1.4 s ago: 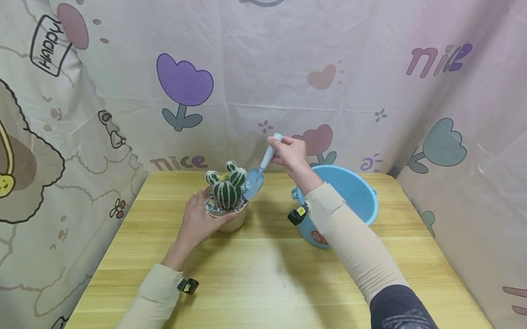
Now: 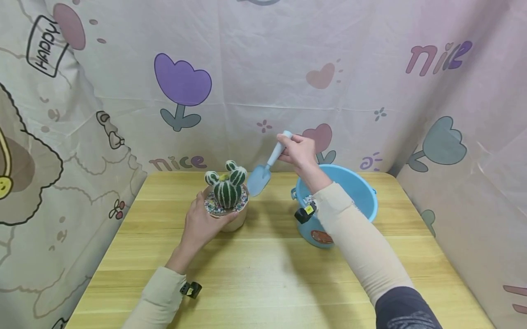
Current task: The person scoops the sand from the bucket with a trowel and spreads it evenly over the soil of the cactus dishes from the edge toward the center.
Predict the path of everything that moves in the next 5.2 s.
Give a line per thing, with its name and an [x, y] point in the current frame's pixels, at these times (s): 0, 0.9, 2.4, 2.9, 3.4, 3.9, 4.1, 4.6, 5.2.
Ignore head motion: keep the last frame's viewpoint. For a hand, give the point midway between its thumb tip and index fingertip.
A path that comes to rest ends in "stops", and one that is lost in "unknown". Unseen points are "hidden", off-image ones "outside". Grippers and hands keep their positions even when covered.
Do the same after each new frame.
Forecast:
light blue plastic trowel: [268, 167] [286, 160] [343, 164] [345, 173] [341, 180] [338, 182] [337, 182] [335, 185] [330, 192]
left hand: [217, 200] [202, 180] [274, 180] [285, 186] [290, 198] [300, 205] stops
right hand: [274, 135] [300, 128] [361, 135] [359, 145] [352, 152] [345, 155] [340, 158] [337, 164] [331, 169]

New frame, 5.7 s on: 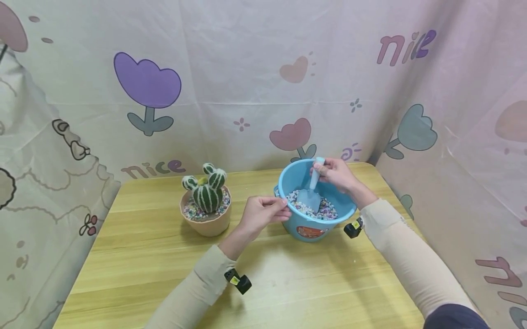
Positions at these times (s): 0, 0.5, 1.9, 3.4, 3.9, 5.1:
light blue plastic trowel: [312, 189] [311, 193] [316, 190] [318, 175] [314, 172] [283, 168]
left hand: [282, 204] [282, 204] [283, 204] [282, 204] [282, 203] [226, 207]
right hand: [310, 166] [310, 170] [321, 163] [331, 146] [328, 143] [298, 141]

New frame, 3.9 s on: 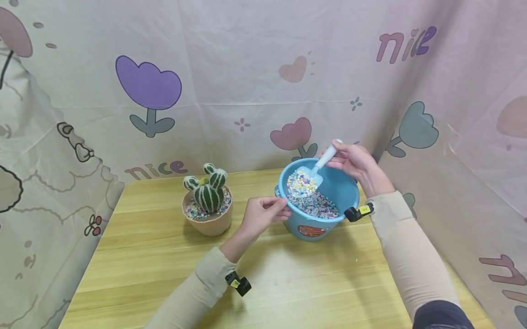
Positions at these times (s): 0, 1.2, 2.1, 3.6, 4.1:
light blue plastic trowel: [314, 171] [283, 168] [261, 172] [253, 174] [252, 175]
left hand: [282, 203] [227, 207] [180, 201] [196, 207] [198, 207]
right hand: [327, 142] [298, 140] [276, 143] [264, 147] [262, 147]

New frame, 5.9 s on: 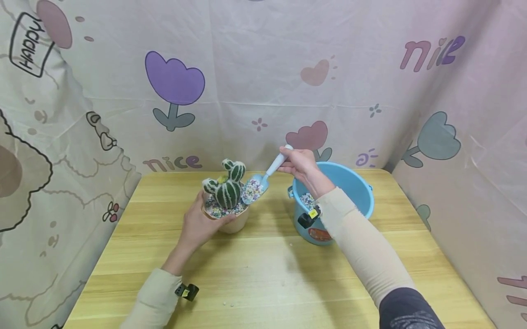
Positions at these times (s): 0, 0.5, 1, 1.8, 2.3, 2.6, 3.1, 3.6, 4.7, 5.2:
right hand: [276, 149] [275, 149] [274, 149] [272, 148] [271, 147] [271, 147] [269, 146] [265, 145] [261, 143] [260, 142]

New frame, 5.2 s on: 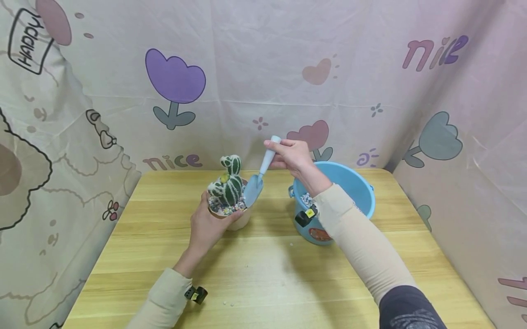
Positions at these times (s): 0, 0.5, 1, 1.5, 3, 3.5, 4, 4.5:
light blue plastic trowel: [261, 175] [261, 174] [267, 171] [280, 164] [332, 170] [331, 179] [333, 182] [332, 192]
left hand: [221, 202] [220, 201] [220, 201] [209, 193] [280, 194] [298, 204] stops
right hand: [261, 141] [261, 141] [271, 137] [288, 131] [340, 139] [335, 151] [333, 160] [334, 168]

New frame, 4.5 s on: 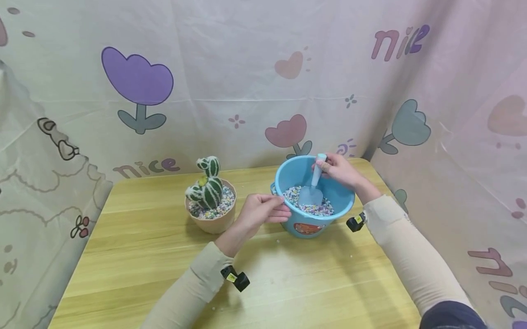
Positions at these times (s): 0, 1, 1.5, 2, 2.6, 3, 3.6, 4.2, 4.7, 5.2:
light blue plastic trowel: [313, 186] [310, 189] [310, 190] [311, 191] [311, 193] [311, 193] [312, 193] [316, 184] [321, 176] [313, 174]
right hand: [313, 162] [303, 172] [304, 167] [306, 169] [305, 174] [305, 173] [308, 169] [320, 158] [330, 151] [323, 149]

